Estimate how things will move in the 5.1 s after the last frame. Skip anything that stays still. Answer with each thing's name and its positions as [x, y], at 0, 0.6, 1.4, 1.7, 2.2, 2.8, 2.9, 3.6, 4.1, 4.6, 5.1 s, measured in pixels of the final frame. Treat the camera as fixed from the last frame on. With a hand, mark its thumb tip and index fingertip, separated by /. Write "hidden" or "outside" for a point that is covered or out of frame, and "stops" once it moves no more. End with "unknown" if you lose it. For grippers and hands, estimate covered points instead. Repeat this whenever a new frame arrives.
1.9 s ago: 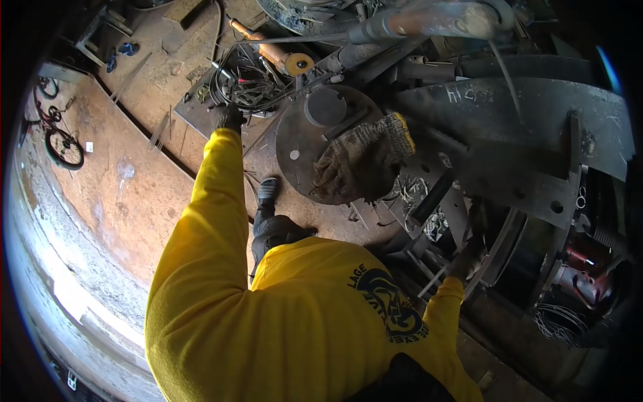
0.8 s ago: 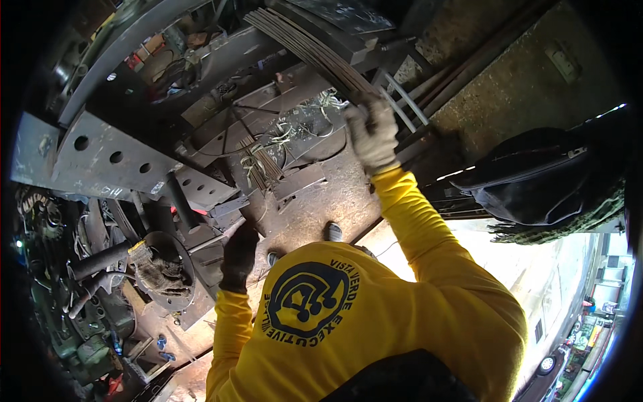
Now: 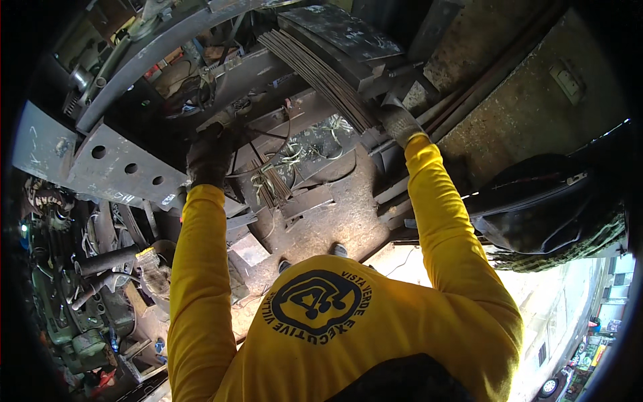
thin steel rod: [347, 88] [354, 92] [351, 143] [325, 142] [322, 146] [318, 143] [318, 144] [318, 140] [318, 139] [321, 142] [322, 143]
right hand: [376, 112]/[372, 105] [390, 124]/[390, 130] [383, 209]/[372, 203] [372, 218]/[365, 211] [369, 218]/[362, 217] [364, 211]/[356, 208] [362, 211]/[356, 210] [365, 205]/[358, 205] [356, 194]/[346, 192] [350, 175]/[345, 189] [347, 173]/[333, 180]

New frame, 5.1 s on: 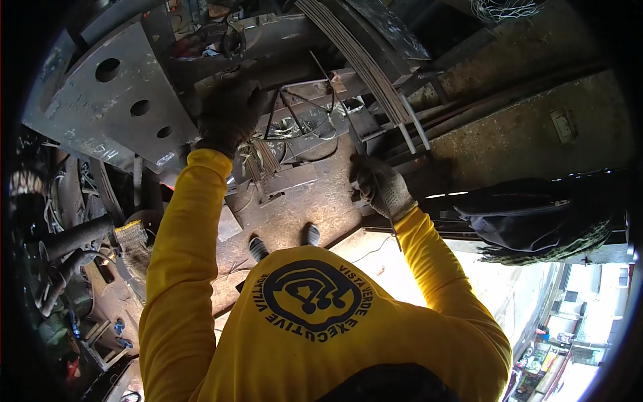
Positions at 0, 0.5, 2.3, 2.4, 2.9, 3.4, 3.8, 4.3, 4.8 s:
thin steel rod: [351, 124] [340, 143] [335, 119] [331, 118] [330, 120] [329, 113] [327, 115] [329, 107] [325, 104]
right hand: [372, 158]/[355, 162] [341, 157]/[326, 149] [329, 132]/[316, 126] [328, 128]/[311, 126] [319, 125]/[308, 121] [336, 112]/[305, 114] [330, 112]/[303, 112] [333, 107]/[307, 106] [326, 104]/[308, 107]

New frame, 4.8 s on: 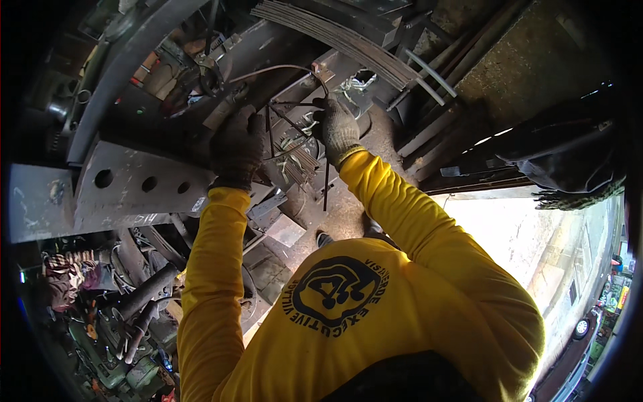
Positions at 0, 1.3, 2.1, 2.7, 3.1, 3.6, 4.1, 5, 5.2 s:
thin steel rod: [327, 95] [367, 122] [356, 117] [354, 111] [347, 103] [349, 106] [333, 104] [331, 103] [331, 99]
left hand: [258, 116]/[252, 109] [384, 184]/[369, 150] [360, 172]/[348, 137] [362, 169]/[355, 139] [360, 169]/[355, 140] [352, 172]/[350, 143] [318, 172]/[322, 152] [307, 162]/[310, 145] [316, 157]/[320, 144]
right hand: [327, 96]/[313, 104] [366, 144]/[358, 148] [359, 129]/[347, 138] [367, 102]/[341, 115] [352, 89]/[324, 103] [354, 87]/[314, 101] [344, 92]/[309, 101] [344, 88]/[303, 100] [342, 85]/[305, 96]

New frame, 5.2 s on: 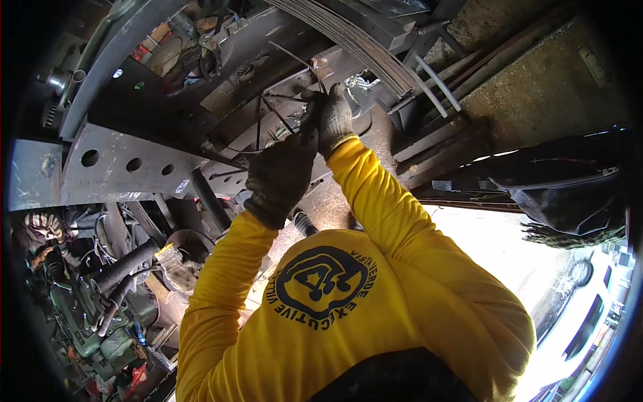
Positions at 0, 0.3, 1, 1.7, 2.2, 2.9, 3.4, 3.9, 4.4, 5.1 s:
thin steel rod: [325, 96] [324, 98] [321, 99] [317, 98] [319, 96] [283, 82] [243, 70] [188, 249] [247, 345] [202, 280]
left hand: [301, 154]/[307, 141] [309, 147]/[309, 131] [302, 140]/[306, 124] [295, 142]/[299, 127] [309, 135]/[305, 126] [301, 115]/[293, 97] [211, 137]/[233, 120] [205, 264]/[200, 245] [244, 343]/[235, 340] [211, 262]/[203, 269]
right hand: [340, 83]/[300, 90] [325, 93]/[298, 97] [319, 101]/[303, 97] [322, 97]/[302, 96] [323, 95]/[303, 92] [370, 87]/[351, 87] [403, 52]/[384, 57] [267, 100]/[249, 97] [271, 126]/[268, 115] [331, 81]/[328, 67]

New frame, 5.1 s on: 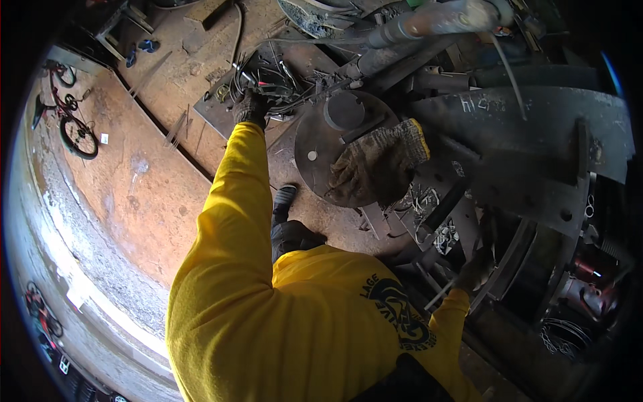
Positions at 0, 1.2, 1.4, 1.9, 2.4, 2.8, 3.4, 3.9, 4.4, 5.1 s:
thin steel rod: hidden hidden hidden hidden [488, 264] [486, 287] [466, 276] [464, 277] [463, 284] [458, 280]
left hand: [271, 103]/[256, 89] [266, 205]/[263, 202] [291, 206]/[294, 195] [490, 257]/[502, 250] [491, 220]/[490, 207] [494, 223]/[494, 209] [489, 222]/[492, 206] [490, 224]/[493, 212] stops
right hand: [477, 252]/[484, 248] [476, 238]/[482, 237] [477, 263]/[487, 262] [480, 302]/[479, 299] [472, 280]/[478, 274] [465, 311]/[464, 306] [427, 321]/[426, 316] [430, 317]/[421, 311] [437, 314]/[436, 304] [441, 302]/[439, 292]

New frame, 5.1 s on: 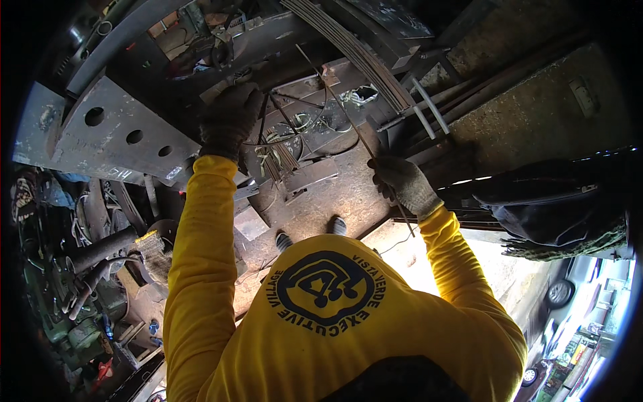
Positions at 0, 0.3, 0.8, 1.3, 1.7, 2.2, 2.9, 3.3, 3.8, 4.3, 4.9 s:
thin steel rod: [358, 134] [358, 134] [359, 134] [359, 134] [357, 132] [360, 125] [361, 129] [361, 127] [359, 129] [349, 136] [339, 136]
right hand: [380, 169]/[368, 165] [382, 170]/[369, 164] [373, 156]/[365, 162] [371, 143]/[358, 151] [371, 136]/[355, 139] [371, 144]/[360, 138] [370, 145]/[360, 143] [367, 142]/[358, 142] [368, 142]/[358, 141] [368, 139]/[340, 143] [327, 158]/[318, 140]

